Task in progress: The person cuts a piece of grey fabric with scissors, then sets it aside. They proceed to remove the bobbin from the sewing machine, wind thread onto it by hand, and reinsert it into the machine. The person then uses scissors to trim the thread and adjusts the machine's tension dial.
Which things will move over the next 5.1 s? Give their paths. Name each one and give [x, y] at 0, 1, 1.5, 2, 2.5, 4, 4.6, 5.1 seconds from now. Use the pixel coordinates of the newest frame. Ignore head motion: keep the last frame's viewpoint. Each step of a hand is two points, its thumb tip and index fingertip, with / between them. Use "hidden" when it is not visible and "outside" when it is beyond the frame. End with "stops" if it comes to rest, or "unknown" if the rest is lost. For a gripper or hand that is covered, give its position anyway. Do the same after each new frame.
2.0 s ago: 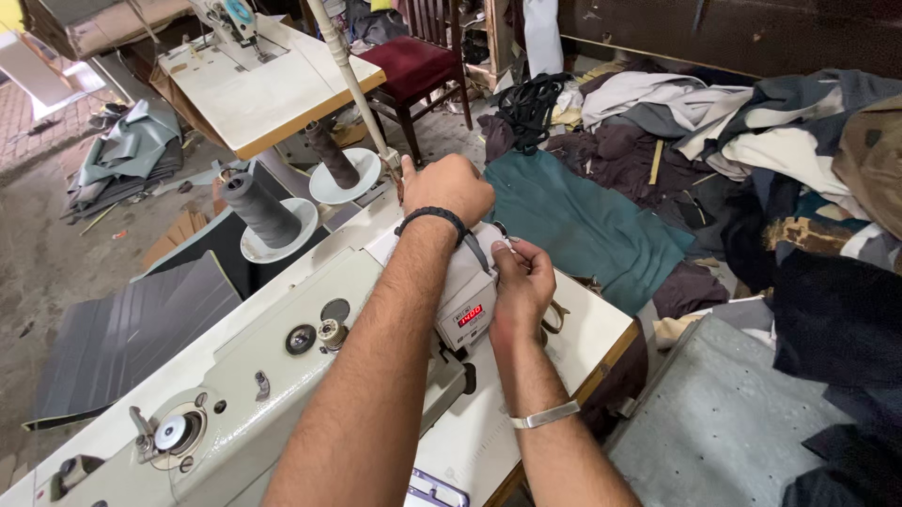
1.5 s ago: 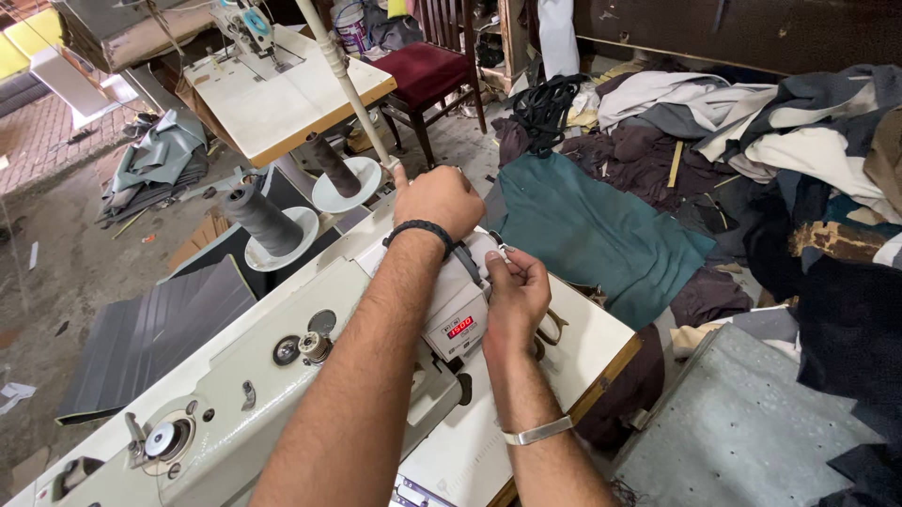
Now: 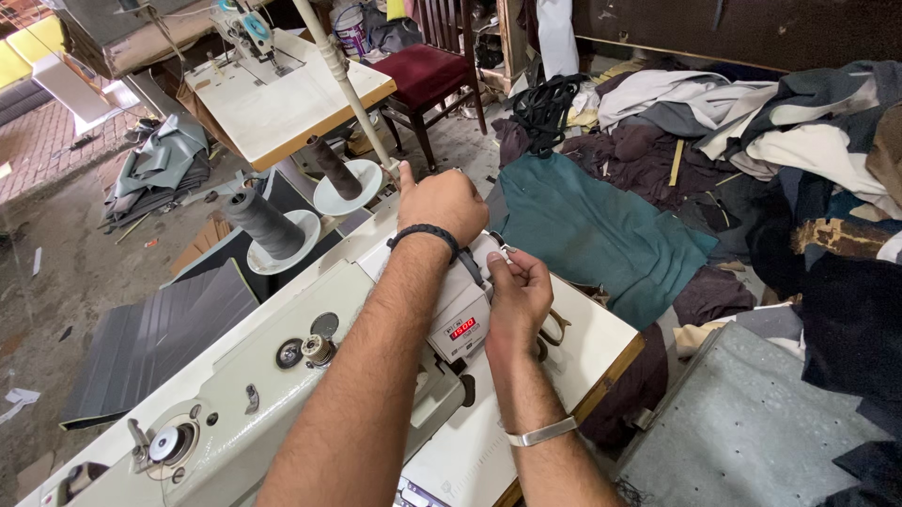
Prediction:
purple-handled thread snips: [417, 497] [417, 497] [417, 497] [417, 497] [417, 497] [412, 463] [350, 506] hidden
metal bobbin: [499, 241] [499, 241] [498, 241] [499, 240] hidden outside outside outside
left hand: [473, 205]/[473, 212] [473, 205]/[468, 212] [480, 210]/[476, 214] [481, 212]/[476, 214] [478, 205]/[473, 207] outside outside outside
right hand: [494, 258]/[506, 253] [495, 258]/[506, 254] [494, 257]/[505, 253] [495, 257]/[507, 253] [512, 241]/[497, 232] [380, 500]/[392, 448] outside outside

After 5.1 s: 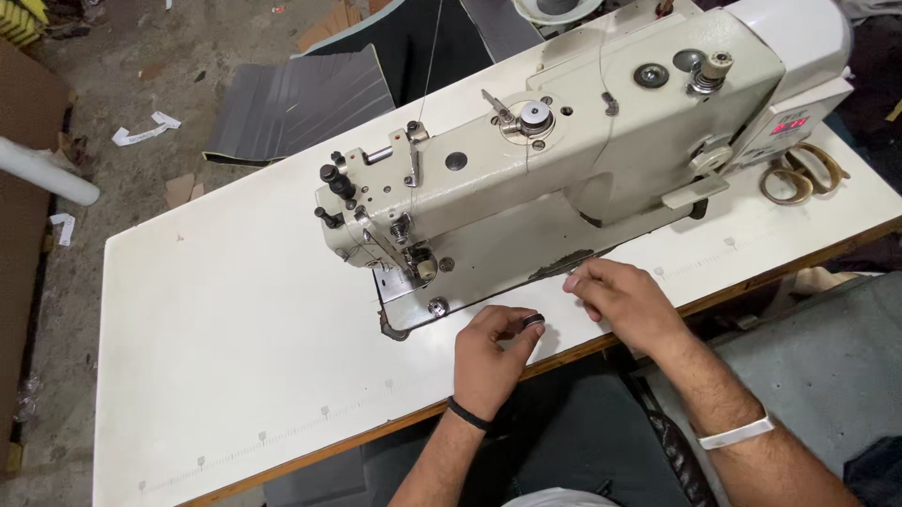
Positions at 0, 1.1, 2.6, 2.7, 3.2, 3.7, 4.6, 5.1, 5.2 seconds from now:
purple-handled thread snips: hidden [482, 321] [512, 360] [508, 363] [533, 351] [532, 360] [519, 385] stops
metal bobbin: [533, 321] [437, 339] [479, 387] [477, 386] hidden hidden hidden hidden hidden
metal bobbin case: [438, 306] [444, 337] [480, 390] [478, 389] [496, 355] [501, 355] [486, 388] [481, 398] [480, 400]
left hand: [538, 328]/[531, 317] [435, 352]/[427, 333] [456, 390]/[459, 384] [456, 386]/[459, 378] [474, 392]/[475, 388] [481, 390]/[484, 384] [452, 374]/[455, 372] [437, 374]/[437, 371] [439, 375]/[438, 371]
right hand: [571, 282]/[569, 294] [452, 335]/[448, 329] [484, 387]/[476, 361] [480, 383]/[471, 366] [510, 340]/[508, 335] [519, 344]/[507, 332] [486, 403]/[482, 367] [489, 412]/[484, 378] [487, 414]/[480, 378]

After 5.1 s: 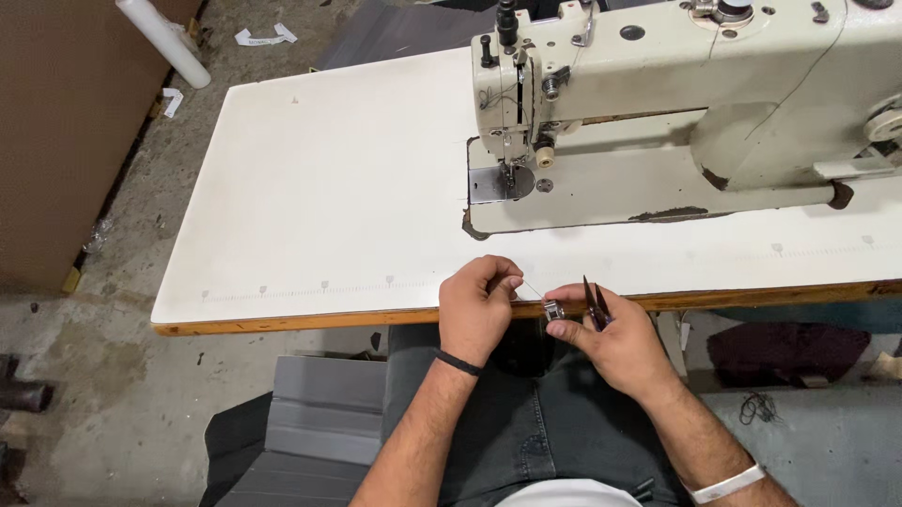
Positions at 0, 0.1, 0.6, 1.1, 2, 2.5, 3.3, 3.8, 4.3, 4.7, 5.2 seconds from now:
purple-handled thread snips: [596, 307] [599, 305] [593, 308] [599, 324] [618, 338] [689, 294] [648, 229] [639, 250] stops
metal bobbin case: [552, 310] [555, 308] [556, 317] [560, 337] [565, 351] [511, 370] hidden hidden hidden hidden hidden
left hand: [514, 275]/[515, 272] [515, 278]/[515, 274] [500, 276]/[504, 272] [483, 247]/[483, 245] [552, 359]/[548, 352] [498, 366]/[506, 372] [473, 242]/[480, 233] [462, 241]/[468, 234] [464, 240]/[471, 235] [556, 315]/[560, 313] [506, 131]/[489, 101]
right hand: [551, 332]/[554, 302] [551, 330]/[552, 297] [552, 339]/[553, 307] [559, 357]/[553, 328] [567, 365]/[562, 343] [644, 301]/[626, 287] [609, 242]/[610, 232] [606, 254]/[606, 249] stops

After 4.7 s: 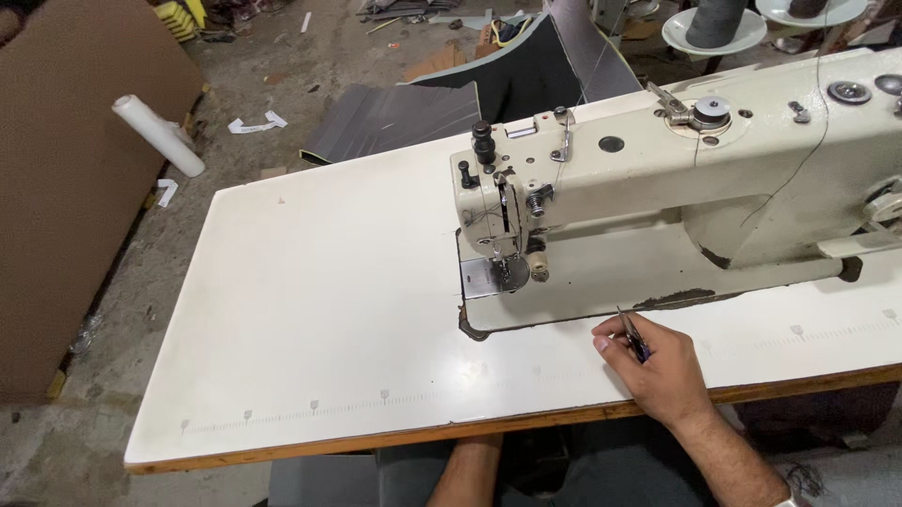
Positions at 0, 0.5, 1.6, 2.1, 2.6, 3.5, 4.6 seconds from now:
purple-handled thread snips: [634, 337] [635, 338] [522, 294] [556, 329] [536, 317] [561, 337] [547, 412]
left hand: [562, 405]/[565, 401] [494, 245]/[474, 217] [468, 255]/[474, 259] [408, 277]/[414, 288] [486, 363]/[489, 362] [471, 346]/[477, 338] [507, 410]/[512, 414]
right hand: [601, 342]/[601, 337] [603, 343]/[603, 336] [521, 271]/[507, 299] [550, 334]/[539, 350] [516, 308]/[503, 312] [528, 339]/[527, 344] [537, 386]/[537, 423]

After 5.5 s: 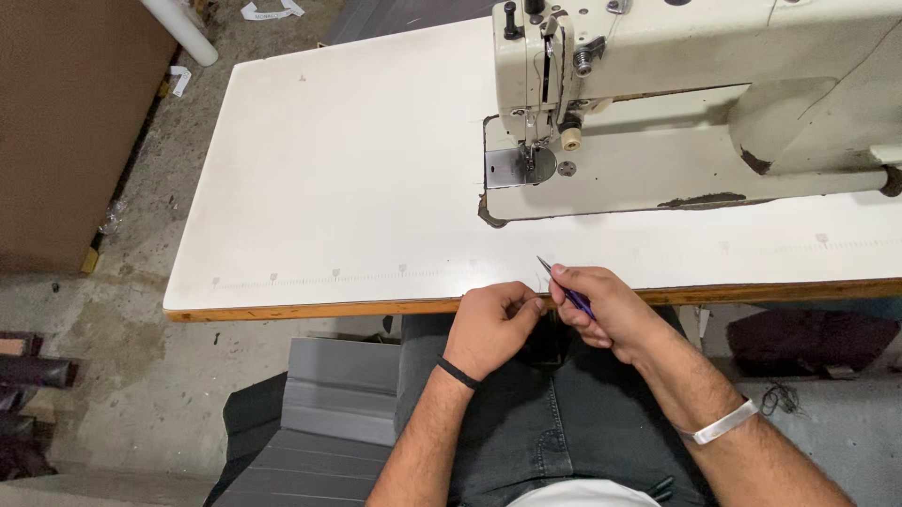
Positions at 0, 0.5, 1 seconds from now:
purple-handled thread snips: [568, 290] [614, 207] [626, 207]
left hand: [537, 305]/[535, 308] [529, 227]/[518, 208] [460, 175]/[466, 177]
right hand: [559, 265]/[559, 300] [583, 220]/[580, 216] [596, 219]/[588, 217]

